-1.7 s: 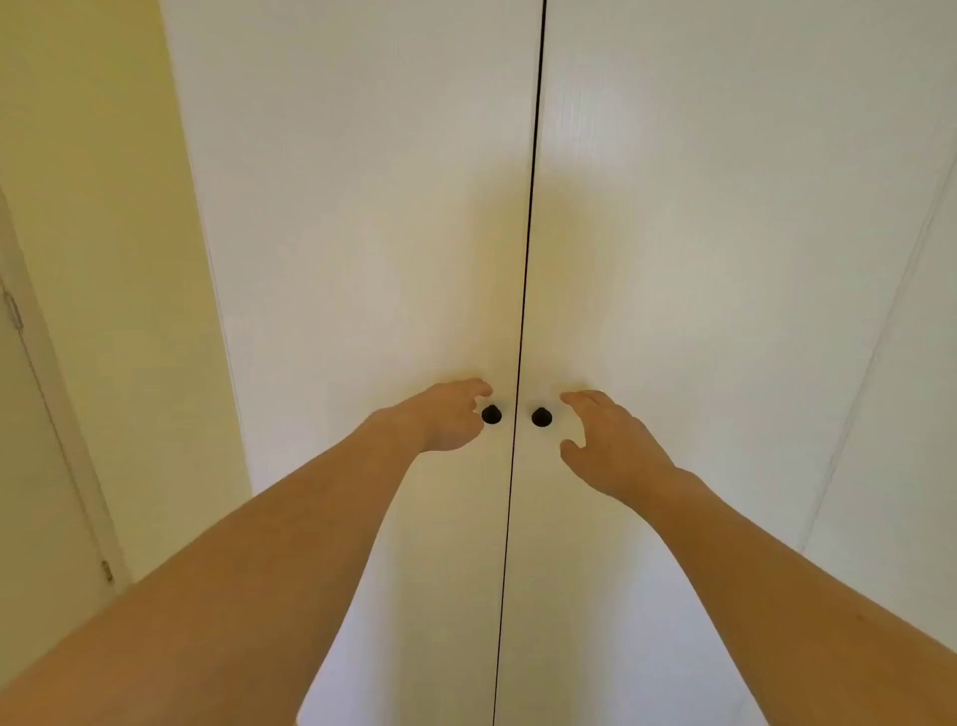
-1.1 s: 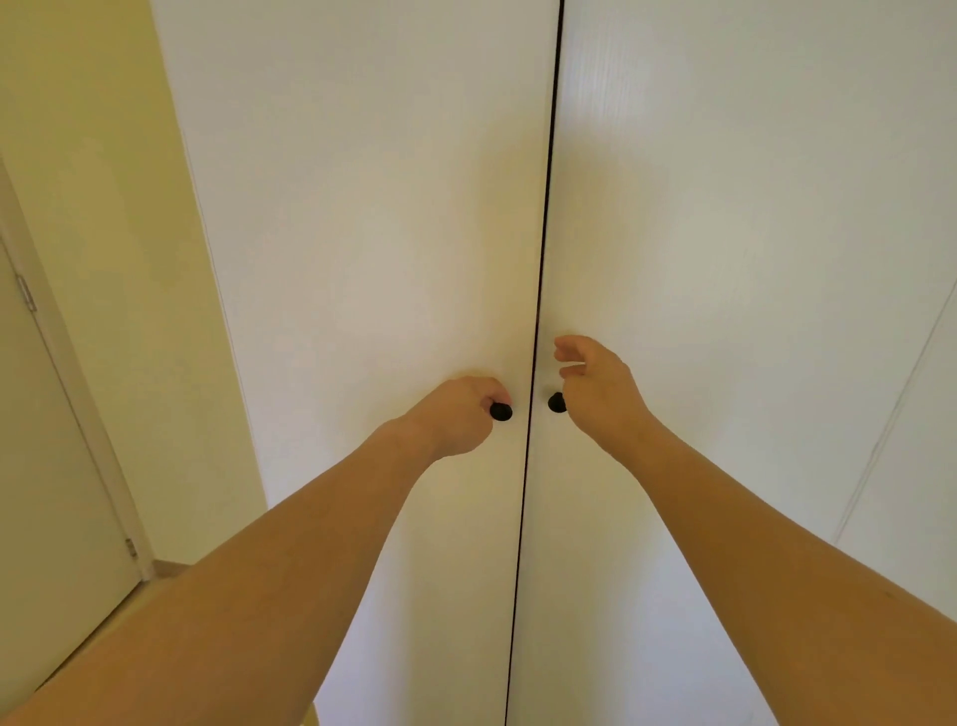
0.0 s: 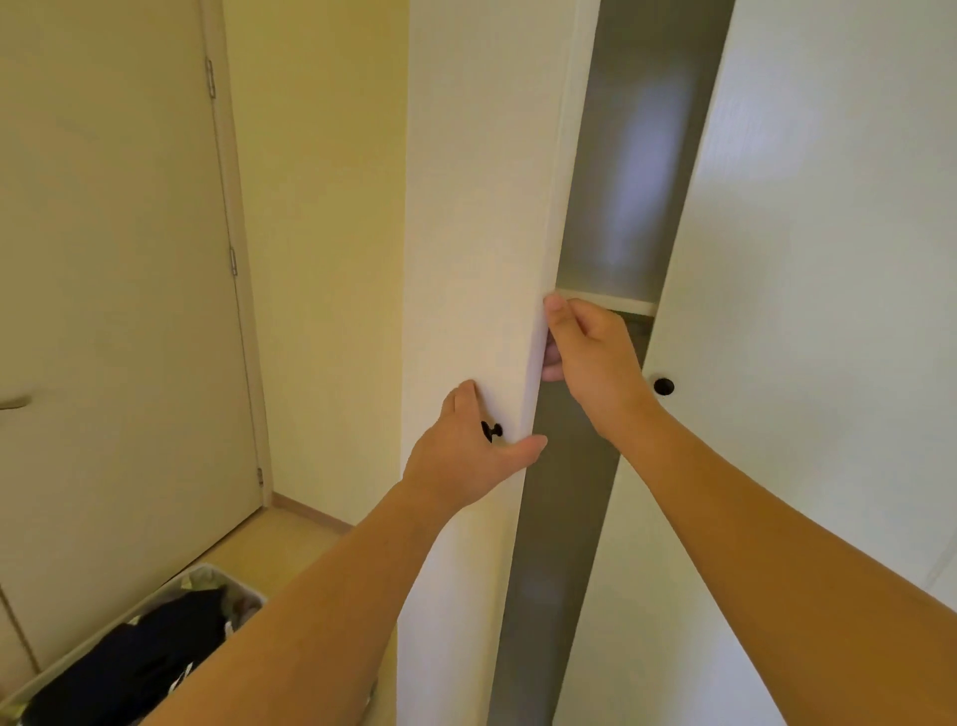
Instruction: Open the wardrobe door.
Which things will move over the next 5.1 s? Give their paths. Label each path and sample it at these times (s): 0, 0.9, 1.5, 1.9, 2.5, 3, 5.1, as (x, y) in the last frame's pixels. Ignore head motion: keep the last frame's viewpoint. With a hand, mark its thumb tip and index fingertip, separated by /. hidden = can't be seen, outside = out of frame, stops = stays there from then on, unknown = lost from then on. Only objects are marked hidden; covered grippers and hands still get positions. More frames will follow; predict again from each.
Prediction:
white wardrobe door: (471, 337) (340, 391) (325, 399) (306, 322) (334, 346) stops
white wardrobe door: (792, 389) (792, 389) (792, 389) (792, 389) (792, 389) (795, 334) outside
left hand: (545, 435)/(489, 408) (250, 440)/(246, 426) (207, 429)/(223, 389) (291, 399)/(240, 315) (560, 377)/(551, 353) (631, 422)/(648, 419) outside
right hand: (554, 295)/(529, 321) (213, 271)/(274, 263) (195, 286)/(254, 265) (378, 290)/(413, 274) (648, 326)/(623, 295) (666, 347)/(665, 344) outside

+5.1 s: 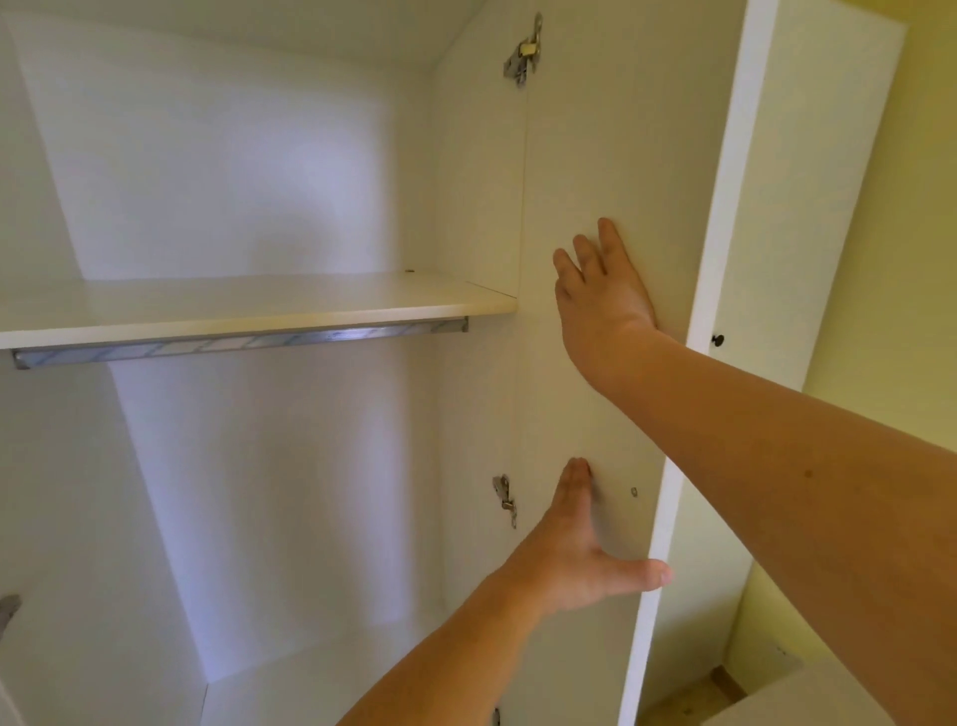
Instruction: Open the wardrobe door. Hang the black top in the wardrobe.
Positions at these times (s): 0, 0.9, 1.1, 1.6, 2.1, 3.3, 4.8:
white wardrobe door: (606, 389) (662, 388) (638, 357) (638, 357) hidden hidden hidden
left hand: (680, 569)/(601, 461) (561, 478)/(495, 413) (460, 478)/(400, 420) (149, 643)/(55, 605) outside unknown
right hand: (580, 333)/(554, 268) (533, 317)/(517, 265) (450, 341)/(435, 290) (214, 526)/(197, 471) outside outside outside

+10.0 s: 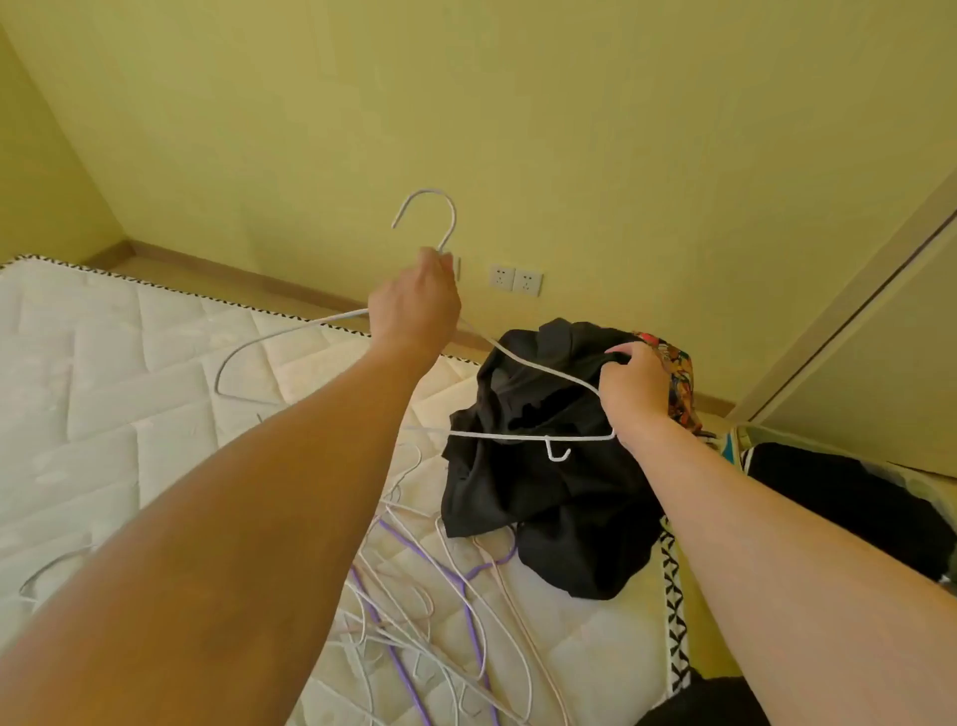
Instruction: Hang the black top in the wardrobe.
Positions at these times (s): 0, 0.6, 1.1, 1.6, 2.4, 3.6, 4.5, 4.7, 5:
black top with colorful printed sleeve: (561, 457) (596, 439) (603, 424) (643, 431) (660, 402) (743, 402) outside outside outside
white wire hanger: (419, 367) (526, 246) (598, 245) (779, 210) (884, 239) (954, 261) outside hidden hidden
left hand: (439, 252)/(432, 279) (587, 123)/(575, 142) (688, 131)/(682, 162) (662, 369)/(683, 342) (625, 226)/(626, 237) (759, 147)/(787, 164) outside outside outside
right hand: (620, 365)/(611, 346) (705, 278)/(702, 308) (702, 235)/(727, 248) (860, 245)/(837, 242) (953, 286)/(922, 303) (945, 177)/(898, 269) outside unknown

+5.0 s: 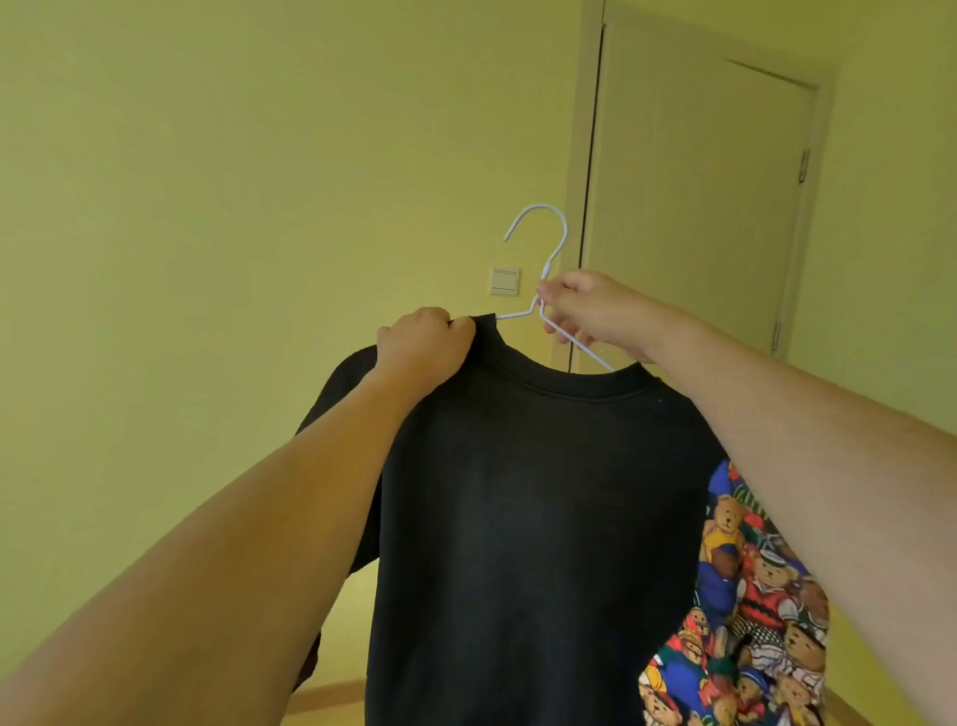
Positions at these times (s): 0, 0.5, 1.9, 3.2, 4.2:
black top with colorful printed sleeve: (531, 539) (578, 561) hidden hidden hidden
white wire hanger: (538, 322) (551, 350) hidden hidden hidden
left hand: (458, 315)/(449, 348) (561, 312)/(547, 353) unknown
right hand: (535, 285)/(536, 304) (611, 386)/(632, 407) unknown

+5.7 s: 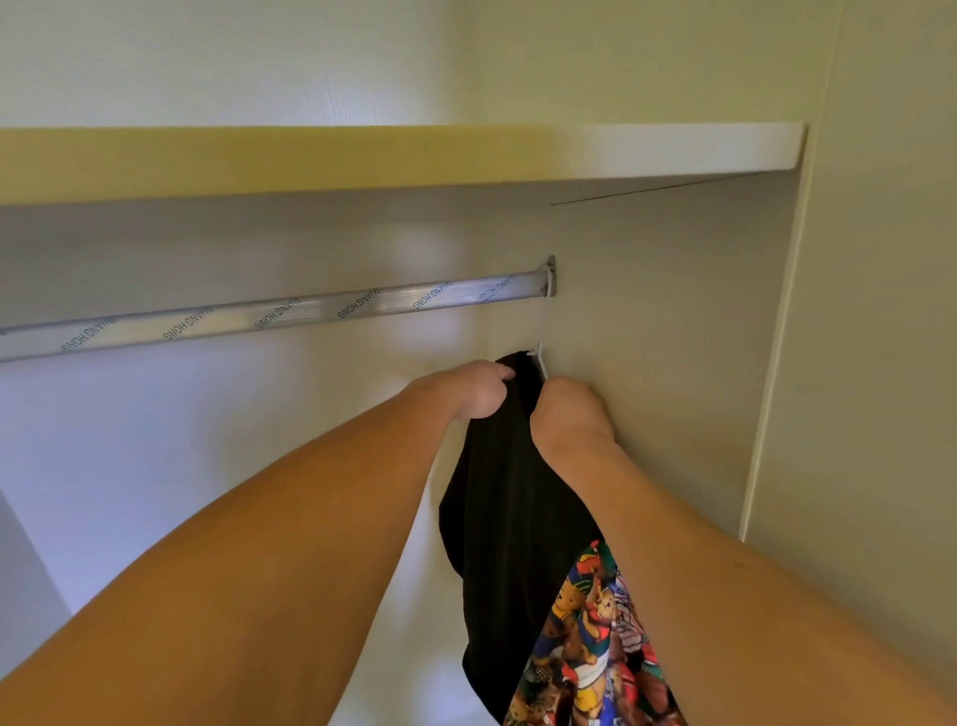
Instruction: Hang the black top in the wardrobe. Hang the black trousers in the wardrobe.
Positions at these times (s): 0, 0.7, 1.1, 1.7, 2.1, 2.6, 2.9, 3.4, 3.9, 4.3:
black top with colorful printed sleeve: (531, 546) (509, 579) (489, 597) (489, 597) hidden hidden hidden hidden hidden hidden
left hand: (485, 391)/(507, 371) (415, 406)/(415, 405) (198, 568)/(208, 535) unknown
right hand: (552, 405)/(550, 407) (507, 413)/(512, 373) (303, 585)/(331, 519) outside unknown

